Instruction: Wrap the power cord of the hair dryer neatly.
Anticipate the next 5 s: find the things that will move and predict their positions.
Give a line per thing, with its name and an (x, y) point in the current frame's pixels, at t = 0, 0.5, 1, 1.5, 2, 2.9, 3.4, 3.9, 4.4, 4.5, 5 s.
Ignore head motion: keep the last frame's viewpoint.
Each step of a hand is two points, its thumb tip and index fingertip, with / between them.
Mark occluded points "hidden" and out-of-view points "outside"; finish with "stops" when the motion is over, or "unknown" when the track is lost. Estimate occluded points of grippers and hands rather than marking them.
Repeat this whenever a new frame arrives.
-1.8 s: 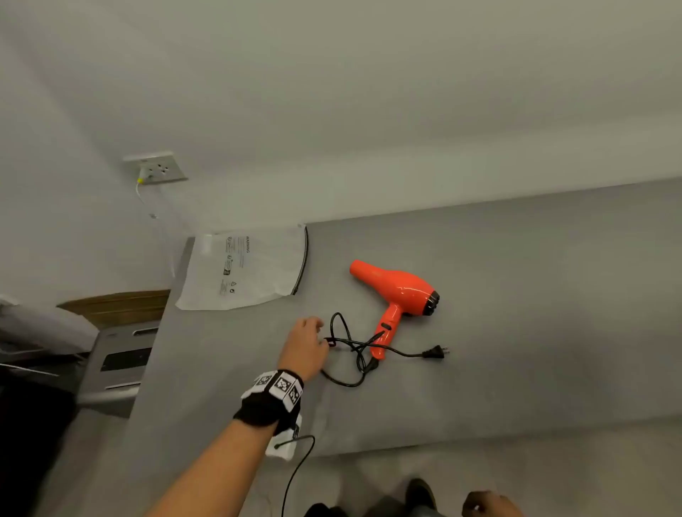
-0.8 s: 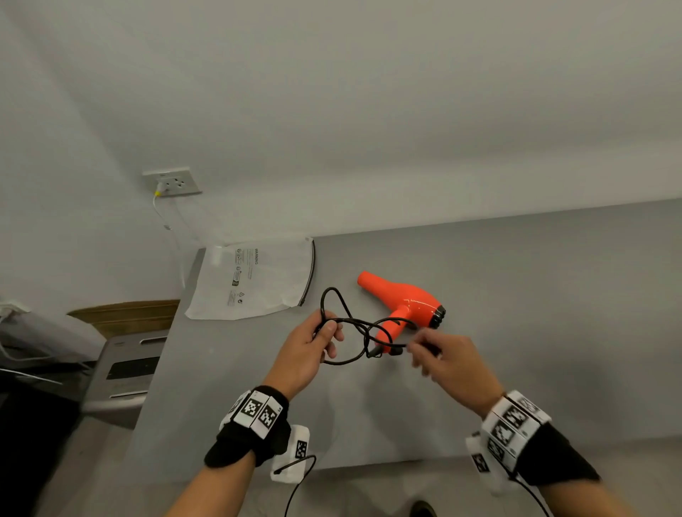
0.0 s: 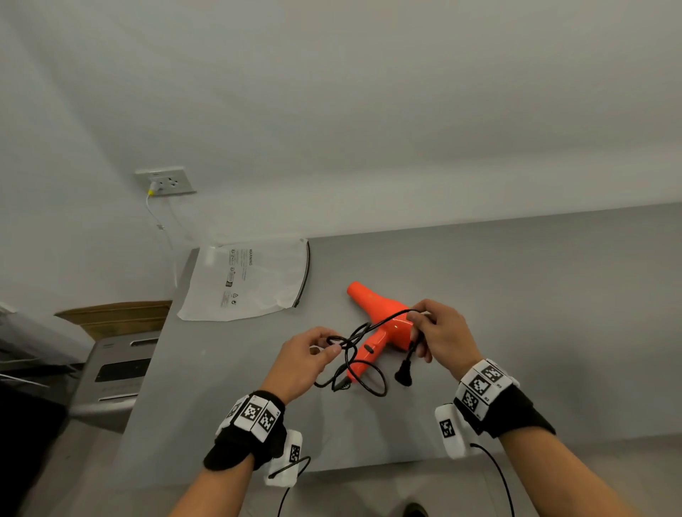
left hand: (338, 346)/(342, 339) (341, 343)/(347, 352) (345, 353)/(348, 346) (339, 358)/(340, 364) (348, 341)/(351, 357) (304, 320)/(316, 333) (332, 319)/(341, 325) (353, 374)/(364, 363) (321, 330)/(325, 344) (320, 322)/(317, 347) (312, 321)/(313, 337)
right hand: (413, 315)/(411, 323) (396, 333)/(390, 326) (367, 359)/(372, 362) (396, 359)/(397, 360) (378, 347)/(385, 345) (378, 389)/(384, 389) (353, 397)/(358, 377) (375, 370)/(376, 385) (406, 344)/(403, 361) (416, 346)/(412, 359) (428, 357)/(425, 366)

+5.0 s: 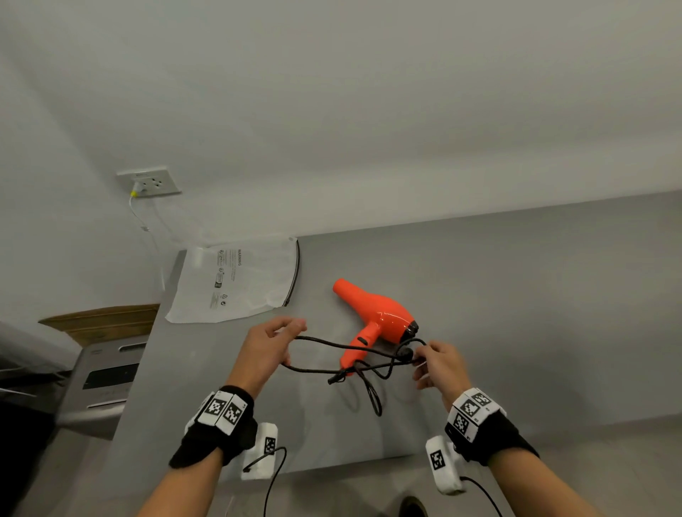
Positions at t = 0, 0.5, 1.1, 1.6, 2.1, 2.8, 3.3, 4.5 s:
orange hair dryer with black cord: (382, 316) (370, 320) (376, 317) (359, 342) (337, 370) (257, 392) (256, 387) (293, 361)
left hand: (301, 319)/(303, 335) (309, 311)/(312, 334) (358, 386)/(362, 365) (291, 337)/(301, 348) (321, 304)/(328, 322) (188, 309)/(203, 323) (197, 301)/(215, 311) (307, 272)/(316, 286)
right hand: (419, 351)/(416, 361) (406, 352)/(409, 336) (387, 264)/(384, 288) (439, 266)/(433, 275) (346, 324)/(331, 336) (447, 271)/(456, 286) (473, 238)/(481, 253) (321, 291)/(306, 281)

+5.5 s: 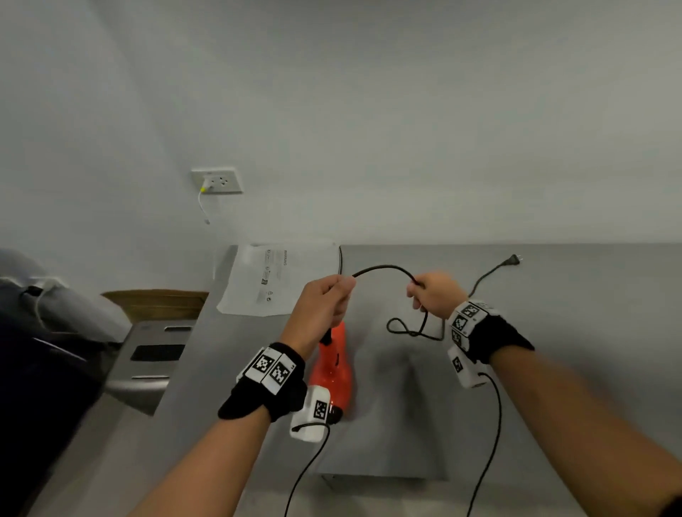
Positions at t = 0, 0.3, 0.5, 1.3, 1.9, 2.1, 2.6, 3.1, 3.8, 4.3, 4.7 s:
orange hair dryer with black cord: (334, 373) (337, 376) (338, 379) (340, 375) (341, 382) (345, 382) (345, 383) (349, 382) stops
left hand: (350, 280)/(336, 300) (360, 285)/(363, 304) (368, 287)/(373, 318) (350, 270)/(374, 271) (352, 267)/(379, 325) (352, 264)/(371, 321) (376, 308)/(396, 301) (369, 289)/(376, 273) (399, 312)/(376, 334) (379, 314)/(367, 333) (370, 309)/(365, 316)
right hand: (411, 287)/(411, 300) (387, 268)/(386, 286) (384, 250)/(388, 276) (350, 333)/(363, 343) (374, 290)/(396, 286) (373, 282)/(394, 286) (373, 309)/(363, 314) (363, 345)/(377, 352) (401, 284)/(415, 290) (381, 321)/(382, 323) (389, 307)/(389, 311)

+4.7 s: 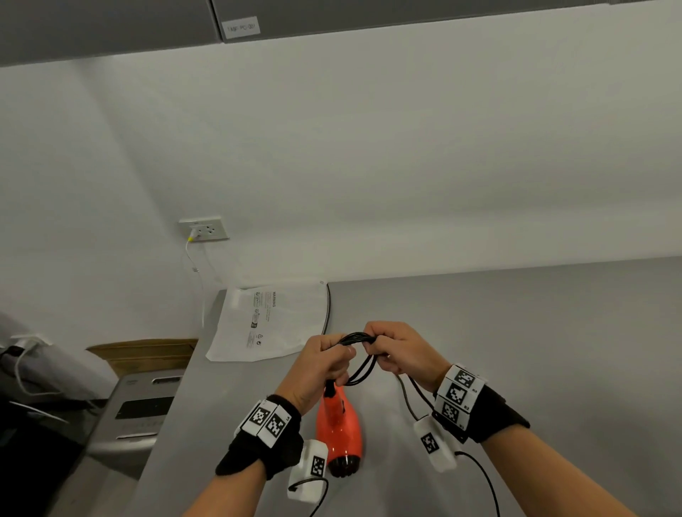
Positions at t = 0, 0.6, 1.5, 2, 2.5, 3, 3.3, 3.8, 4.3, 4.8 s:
orange hair dryer with black cord: (339, 425) (347, 428) (340, 424) (342, 423) (335, 420) (344, 434) (350, 433) (352, 438) (357, 435) (354, 432)
left hand: (354, 350)/(349, 358) (366, 336)/(347, 362) (340, 321)/(332, 347) (327, 313)/(323, 341) (338, 320)/(332, 344) (350, 324)/(350, 347) (354, 326)/(356, 350) (362, 334)/(378, 353) (372, 328)/(377, 355) (357, 323)/(352, 350)
right hand: (373, 347)/(373, 351) (364, 338)/(372, 344) (387, 373)/(395, 383) (423, 387)/(420, 395) (437, 311)/(422, 313) (419, 279)/(403, 275) (407, 284)/(391, 280) (366, 341)/(359, 338) (368, 348)/(377, 356) (405, 319)/(402, 322)

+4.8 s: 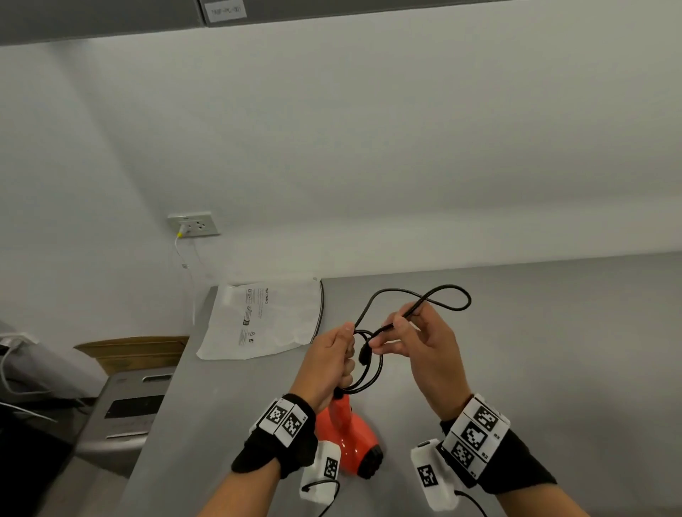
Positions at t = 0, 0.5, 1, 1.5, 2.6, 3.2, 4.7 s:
orange hair dryer with black cord: (347, 432) (341, 426) (341, 426) (332, 420) (358, 430) (338, 443) (334, 417)
left hand: (350, 321)/(345, 348) (342, 317)/(341, 351) (348, 322)/(345, 351) (327, 313)/(330, 335) (343, 319)/(342, 338) (347, 337)/(345, 355) (324, 310)/(322, 329)
right hand: (399, 317)/(397, 320) (380, 349)/(376, 349) (366, 394)/(350, 356) (411, 420)/(421, 434) (352, 384)/(344, 381) (414, 311)/(416, 327) (412, 440)/(427, 429)

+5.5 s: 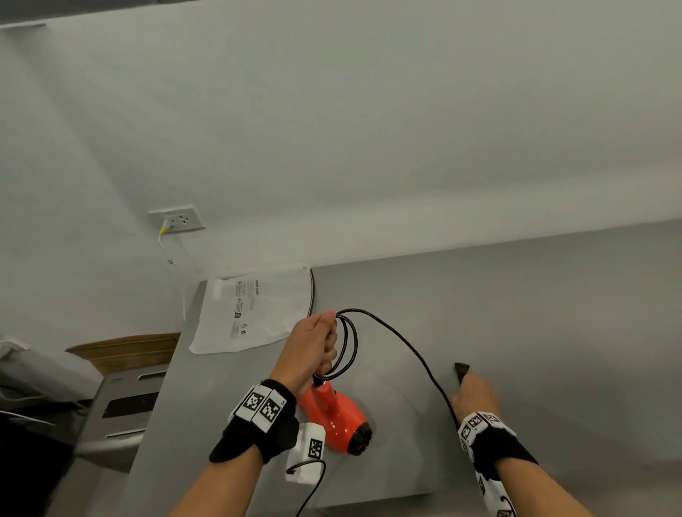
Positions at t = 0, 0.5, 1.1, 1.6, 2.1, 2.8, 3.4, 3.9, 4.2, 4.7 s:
orange hair dryer with black cord: (334, 416) (333, 411) (337, 411) (334, 409) (336, 410) (334, 409) (333, 405) (335, 407) (341, 412) (313, 408)
left hand: (332, 311)/(330, 331) (334, 305)/(337, 326) (349, 304)/(356, 319) (342, 304)/(347, 328) (335, 307)/(347, 329) (333, 306)/(347, 318) (318, 301)/(333, 315) (334, 302)/(341, 319) (335, 302)/(342, 319) (319, 313)/(321, 324)
right hand: (465, 394)/(465, 389) (409, 328)/(403, 329) (367, 351)/(379, 360) (339, 349)/(351, 358) (361, 335)/(350, 336) (351, 346)/(344, 334) (406, 380)/(412, 382) (365, 365)/(347, 334) (342, 362)/(336, 367) (439, 332)/(434, 346)

